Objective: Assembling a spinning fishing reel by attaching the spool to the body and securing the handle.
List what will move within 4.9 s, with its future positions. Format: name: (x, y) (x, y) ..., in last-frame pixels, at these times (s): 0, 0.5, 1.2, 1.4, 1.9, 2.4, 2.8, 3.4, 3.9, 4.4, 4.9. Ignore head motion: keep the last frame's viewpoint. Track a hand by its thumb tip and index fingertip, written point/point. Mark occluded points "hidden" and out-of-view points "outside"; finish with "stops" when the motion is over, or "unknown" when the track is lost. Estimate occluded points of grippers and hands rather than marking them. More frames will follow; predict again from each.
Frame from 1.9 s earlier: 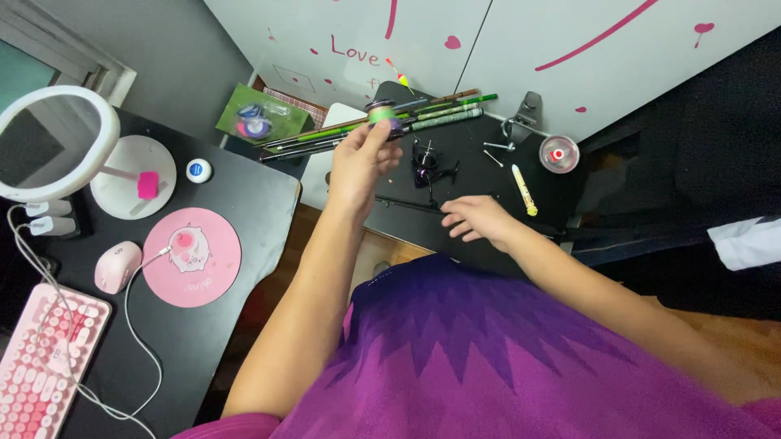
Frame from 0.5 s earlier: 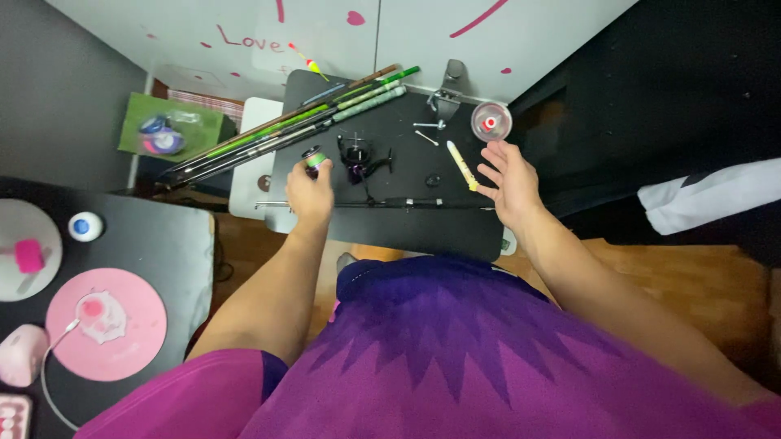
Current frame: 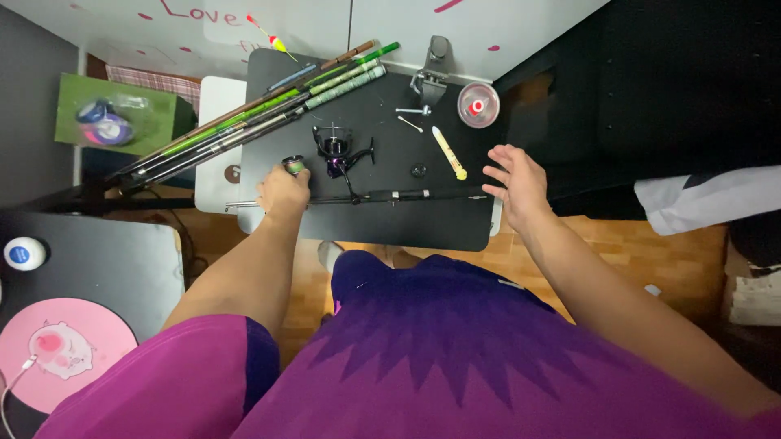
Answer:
purple spool with green line: (294, 167) (301, 148) (295, 136) (297, 143) (295, 138) (295, 138) (295, 138) (295, 138) (284, 134) (315, 85) (409, 121)
left hand: (307, 173)/(288, 174) (305, 149)/(294, 157) (307, 149)/(294, 141) (308, 157)/(295, 148) (338, 181)/(330, 164) (314, 188)/(316, 174) (314, 188)/(317, 179) (303, 149)/(270, 111) (295, 149)/(278, 126) (334, 98)/(310, 76) (420, 129)/(399, 74)
right hand: (510, 148)/(498, 147) (503, 145)/(492, 148) (504, 147)/(493, 150) (504, 149)/(493, 151) (500, 154)/(490, 157) (501, 156)/(490, 159) (502, 162)/(491, 166) (495, 166)/(486, 168) (495, 165)/(485, 166) (453, 107)/(441, 105) (424, 109)/(406, 102)

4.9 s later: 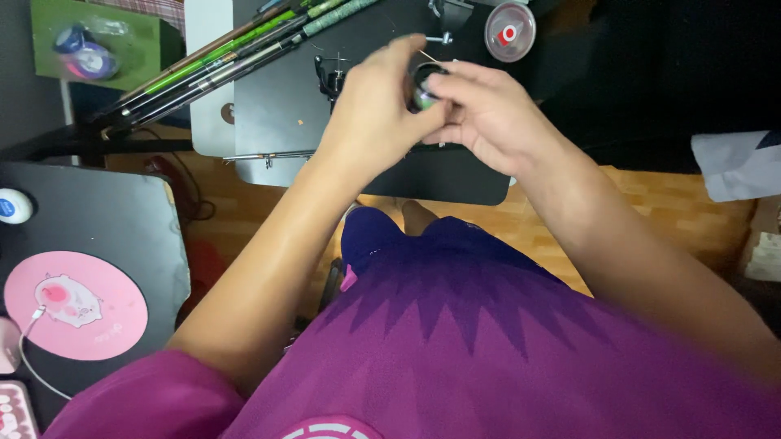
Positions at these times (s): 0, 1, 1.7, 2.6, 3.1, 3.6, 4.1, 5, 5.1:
purple spool with green line: (426, 89) (479, 85) (487, 79) (495, 66) (490, 114) (499, 201) (517, 178) (550, 91) (512, 117)
black spinning reel body: (333, 80) (326, 69) (323, 65) (399, 175) (406, 184) (401, 190) (393, 182) (393, 194) (389, 198)
left hand: (437, 97)/(416, 38) (336, 86)/(301, 74) (325, 88)/(300, 70) (403, 206)/(413, 168) (401, 223)/(401, 163) (434, 214)/(396, 148) (421, 209)/(384, 146) (419, 228)/(367, 149) (419, 229)/(365, 143)
right hand: (440, 76)/(421, 69) (504, 71)/(483, 76) (513, 65)/(490, 68) (526, 29)/(485, 30) (518, 79)/(490, 71) (552, 156)/(523, 142) (575, 93)/(498, 132) (623, 15)/(568, 74) (579, 32)/(535, 102)

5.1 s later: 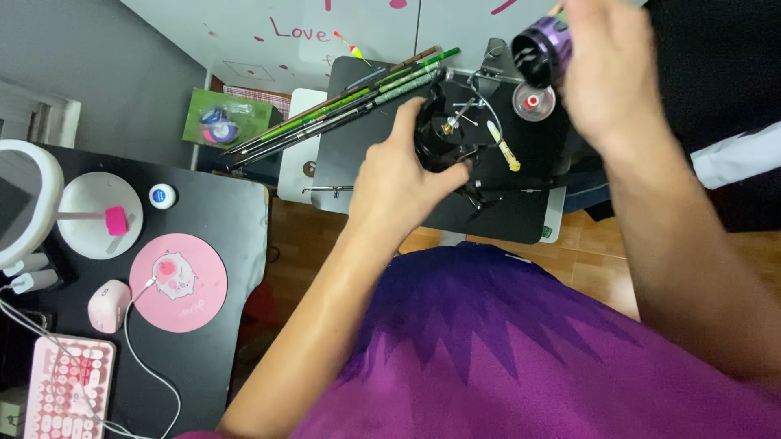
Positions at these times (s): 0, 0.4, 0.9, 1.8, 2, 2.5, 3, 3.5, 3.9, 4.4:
purple spool with green line: (543, 49) (541, 26) (593, 6) (540, 46) (555, 34) (526, 55) (509, 56) (500, 43) (527, 60) (540, 30)
black spinning reel body: (442, 137) (448, 90) (466, 81) (485, 81) (488, 78) (480, 85) (472, 79) (462, 71) (481, 88) (486, 65)
left hand: (466, 165)/(425, 97) (456, 131)/(419, 49) (466, 125)/(432, 35) (477, 127)/(453, 50) (477, 123)/(454, 43) (467, 126)/(446, 60) (466, 125)/(447, 34) (468, 112)/(442, 20) (479, 123)/(462, 22) (491, 114)/(469, 10)
right hand: outside/(566, 53) outside/(554, 66) outside (596, 10)/(550, 43) (597, 10)/(563, 68) (574, 7)/(533, 51) (516, 35)/(519, 38) (503, 27)/(501, 24) (529, 79)/(519, 32) (541, 67)/(539, 8)

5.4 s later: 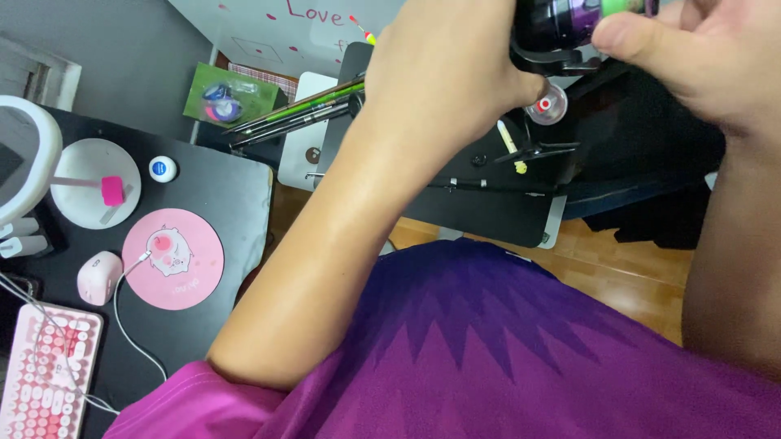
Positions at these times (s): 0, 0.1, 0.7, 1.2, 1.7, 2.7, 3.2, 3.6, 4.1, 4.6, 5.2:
purple spool with green line: (598, 15) (603, 13) (572, 11) outside (544, 4) (512, 8) (523, 7) (532, 7) (568, 70) (542, 66) (565, 50)
black spinning reel body: (532, 34) (536, 32) (512, 37) (520, 25) (520, 36) (505, 33) (496, 27) (506, 35) (531, 87) (521, 86) (523, 75)
left hand: (529, 79)/(517, 6) (530, 74)/(521, 1) (535, 96)/(520, 3) (561, 60)/outside (562, 60)/outside (524, 40)/outside (535, 30)/outside (540, 49)/outside (528, 133)/(523, 11) (524, 131)/(530, 19) (542, 116)/outside
right hand: (611, 34)/(624, 17) (618, 33)/(636, 40) (614, 36)/(627, 30) outside/(626, 11) outside/(641, 1) (587, 19)/(597, 19) outside/(607, 28) outside (604, 25)/(611, 29) (555, 63)/(567, 57) (600, 34)/(596, 44)

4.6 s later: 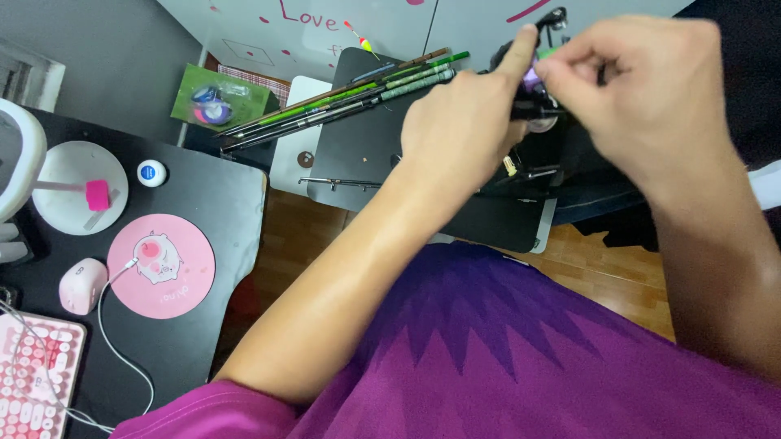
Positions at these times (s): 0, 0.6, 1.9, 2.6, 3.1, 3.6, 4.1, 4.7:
purple spool with green line: (538, 68) (561, 53) (466, 140) (346, 100) (352, 86) (376, 91) (376, 90) (407, 119)
black spinning reel body: (517, 88) (519, 77) (444, 164) (343, 130) (348, 118) (368, 120) (368, 121) (396, 149)
black round drag knob: (469, 163) (469, 163) (469, 163) (469, 163) (469, 163) hidden hidden (488, 104)
left hand: (519, 133)/(527, 21) (538, 119)/outside (470, 188)/(446, 98) (370, 139)/(320, 83) (375, 126)/(323, 70) (393, 131)/(353, 75) (395, 130)/(354, 72) (420, 163)/(383, 95)
right hand: (551, 66)/(563, 59) (595, 37)/(591, 47) (476, 154)/(475, 108) (463, 212)/(466, 211) (452, 180)/(456, 164) (446, 189)/(452, 181) (461, 161)/(462, 154) (497, 110)/(502, 94)

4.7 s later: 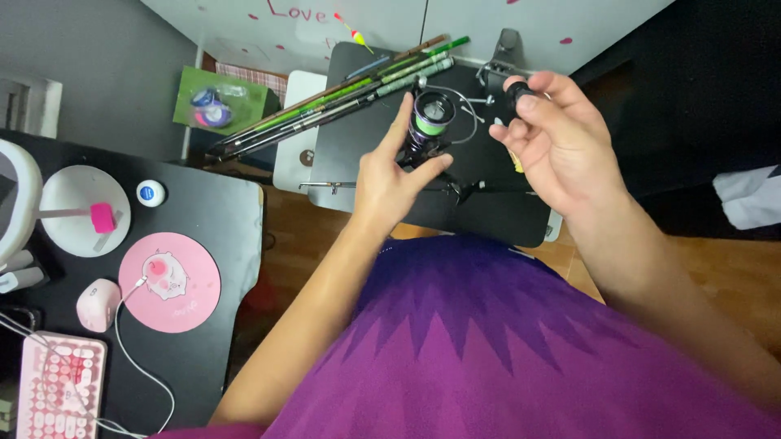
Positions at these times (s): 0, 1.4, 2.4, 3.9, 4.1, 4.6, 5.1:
purple spool with green line: (431, 116) (498, 160) (428, 193) (437, 165) (444, 168) (447, 166) (445, 152)
black spinning reel body: (420, 149) (474, 208) (397, 232) (407, 205) (411, 208) (413, 205) (414, 193)
black round drag knob: (520, 95) hidden (475, 130) (479, 136) (487, 138) (492, 140) (494, 120)
left hand: (446, 162)/(404, 91) (519, 227)/(454, 123) (438, 258)/(383, 154) (445, 236)/(396, 122) (449, 237)/(404, 123) (448, 235)/(408, 118) (441, 220)/(395, 108)
right hand: (531, 102)/(536, 84) (721, 61)/(626, 78) (485, 173)/(448, 97) (504, 165)/(471, 139) (505, 160)/(477, 114) (510, 176)/(483, 123) (515, 139)/(485, 117)

